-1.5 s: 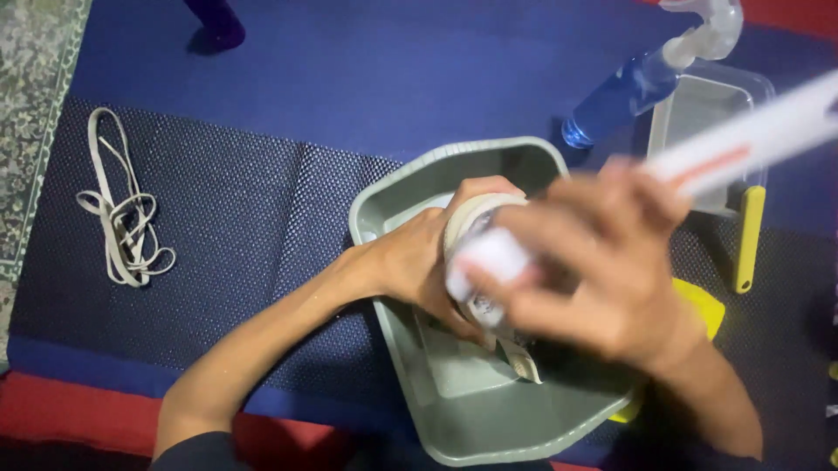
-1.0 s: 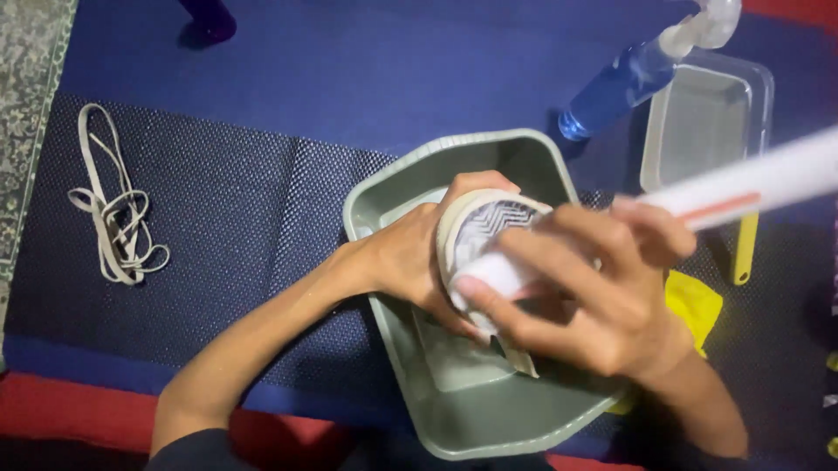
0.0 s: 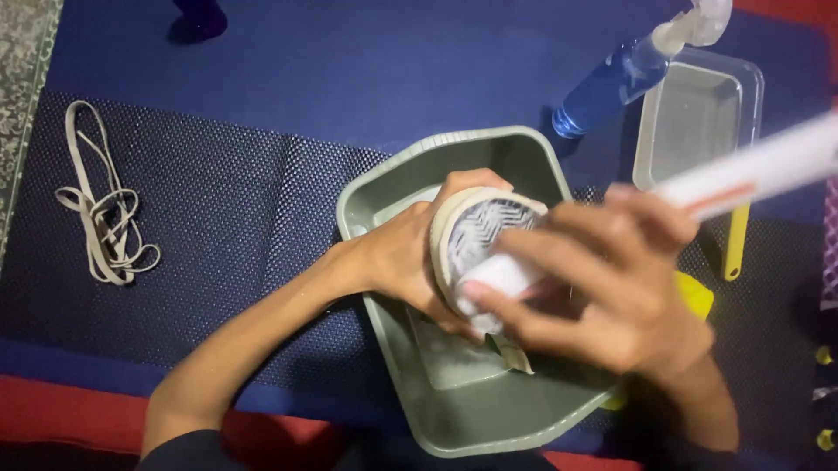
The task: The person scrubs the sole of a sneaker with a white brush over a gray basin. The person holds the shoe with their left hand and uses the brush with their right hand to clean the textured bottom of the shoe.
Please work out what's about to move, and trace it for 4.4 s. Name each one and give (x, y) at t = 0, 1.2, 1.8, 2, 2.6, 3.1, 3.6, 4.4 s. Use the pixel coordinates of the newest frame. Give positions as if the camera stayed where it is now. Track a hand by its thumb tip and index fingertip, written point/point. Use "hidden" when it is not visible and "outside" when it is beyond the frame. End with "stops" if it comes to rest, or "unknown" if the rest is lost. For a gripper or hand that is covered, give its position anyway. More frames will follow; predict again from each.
black and cream sneaker: (495, 262) (497, 265) (499, 268) (499, 266) (505, 271) stops
white brush with orange stripe: (678, 207) (690, 222) (715, 189) (686, 238) (718, 185) (731, 179) (737, 179) (727, 204)
right hand: (479, 266)/(470, 290) (480, 274)/(478, 300) (505, 266)/(531, 292) (477, 321)/(472, 331) (524, 270)/(554, 276) (534, 246)/(543, 253) (543, 246)/(538, 253) (541, 262)/(540, 279)

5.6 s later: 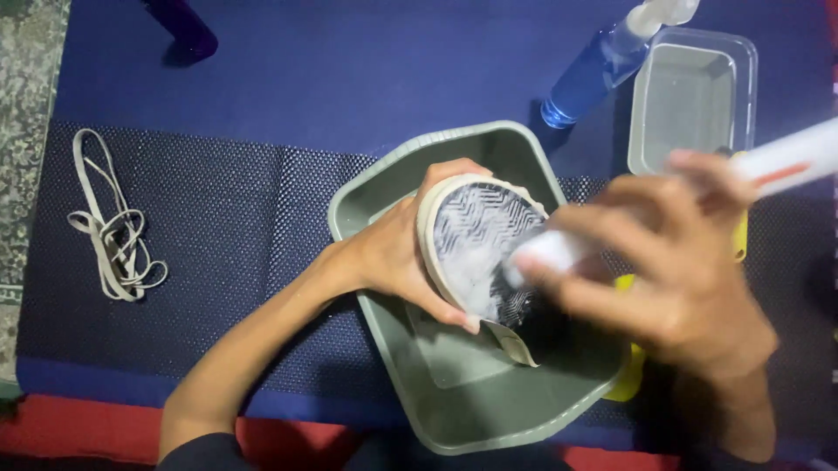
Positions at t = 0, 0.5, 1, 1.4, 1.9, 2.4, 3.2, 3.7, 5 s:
white brush with orange stripe: (723, 186) (723, 189) (713, 194) (717, 193) (727, 189) (748, 182) (688, 231) (672, 255) (743, 180)
right hand: (538, 250)/(526, 265) (536, 250)/(533, 286) (510, 277)/(538, 293) (539, 259)/(535, 291) (538, 260)/(535, 284) (547, 255)/(535, 263) (500, 339)/(495, 324) (509, 336)/(492, 337) (598, 235)/(588, 247)

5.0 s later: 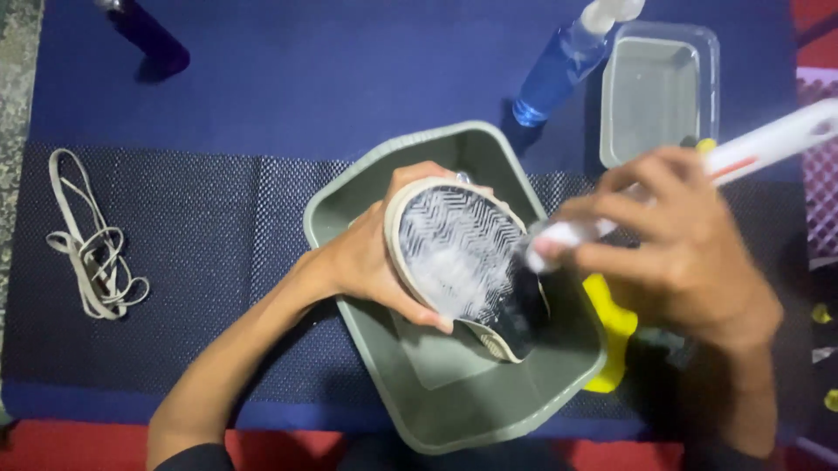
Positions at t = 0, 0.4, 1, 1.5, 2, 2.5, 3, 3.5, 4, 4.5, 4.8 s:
white brush with orange stripe: (694, 177) (701, 157) (652, 194) (624, 132) (600, 123) (592, 109) (585, 132) (590, 117) (610, 132) (631, 139) (618, 176)
right hand: (565, 234)/(554, 246) (556, 222)/(553, 227) (505, 251)/(481, 256) (515, 172)/(485, 182) (514, 162)/(469, 164) (502, 150)/(455, 147) (460, 185)/(442, 182) (480, 174)/(452, 182) (506, 177)/(476, 181) (486, 213)/(488, 211) (485, 253)/(451, 250)

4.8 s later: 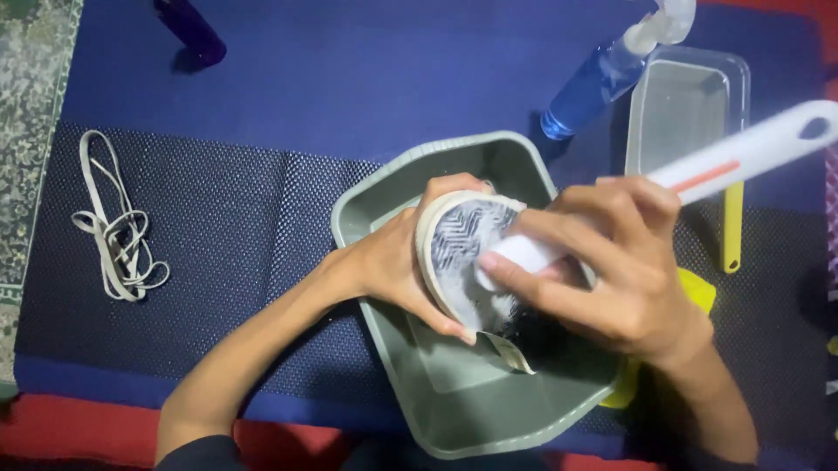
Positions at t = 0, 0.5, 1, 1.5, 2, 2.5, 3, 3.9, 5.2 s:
white brush with orange stripe: (665, 190) (679, 178) (690, 171) (686, 177) (697, 173) (708, 170) (707, 176) (695, 210) (741, 176)
right hand: (523, 259)/(490, 254) (507, 252)/(507, 246) (529, 233)/(523, 240) (519, 252)/(518, 244) (524, 250)/(540, 245) (548, 245)/(546, 244) (559, 255)/(547, 258) (535, 285)/(526, 281) (605, 229)/(589, 233)

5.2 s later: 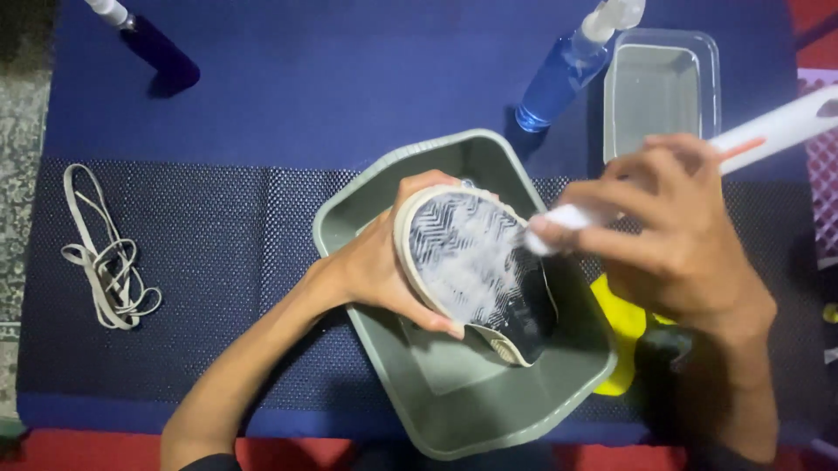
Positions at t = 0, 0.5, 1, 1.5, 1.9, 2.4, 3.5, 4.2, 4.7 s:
white brush with orange stripe: (700, 164) (706, 173) (689, 170) (707, 191) (698, 199) (702, 193) (669, 231) (683, 223) (703, 195)
right hand: (576, 224)/(558, 230) (579, 235)/(544, 238) (588, 234)/(549, 242) (604, 220)/(552, 253) (568, 255)/(543, 270) (581, 242)/(544, 265) (540, 303)/(512, 304) (542, 296)/(515, 289) (557, 248)/(557, 263)

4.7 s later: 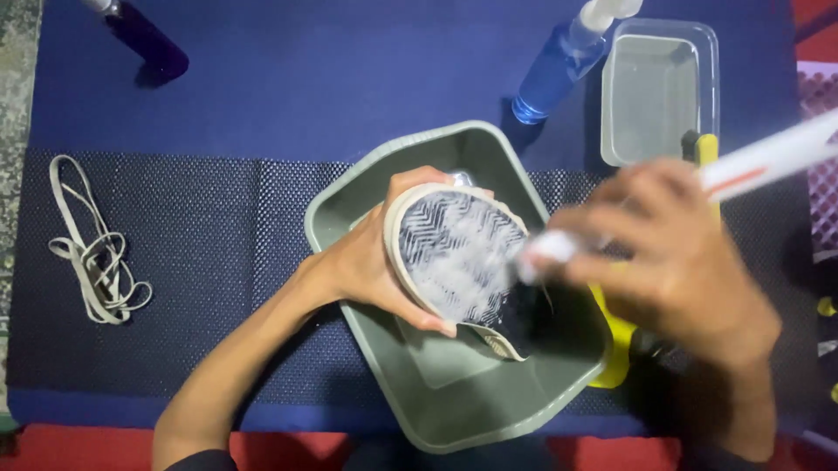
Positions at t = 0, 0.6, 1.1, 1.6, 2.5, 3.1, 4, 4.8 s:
white brush with orange stripe: (700, 186) (662, 192) (657, 190) (655, 138) (607, 99) (577, 124) (589, 143) (592, 115)
right hand: (553, 242)/(552, 258) (516, 257)/(492, 265) (513, 250)/(499, 251) (499, 207)/(504, 210) (446, 185)/(433, 183) (433, 216)/(410, 231) (421, 248)/(456, 253) (451, 190)/(434, 193)

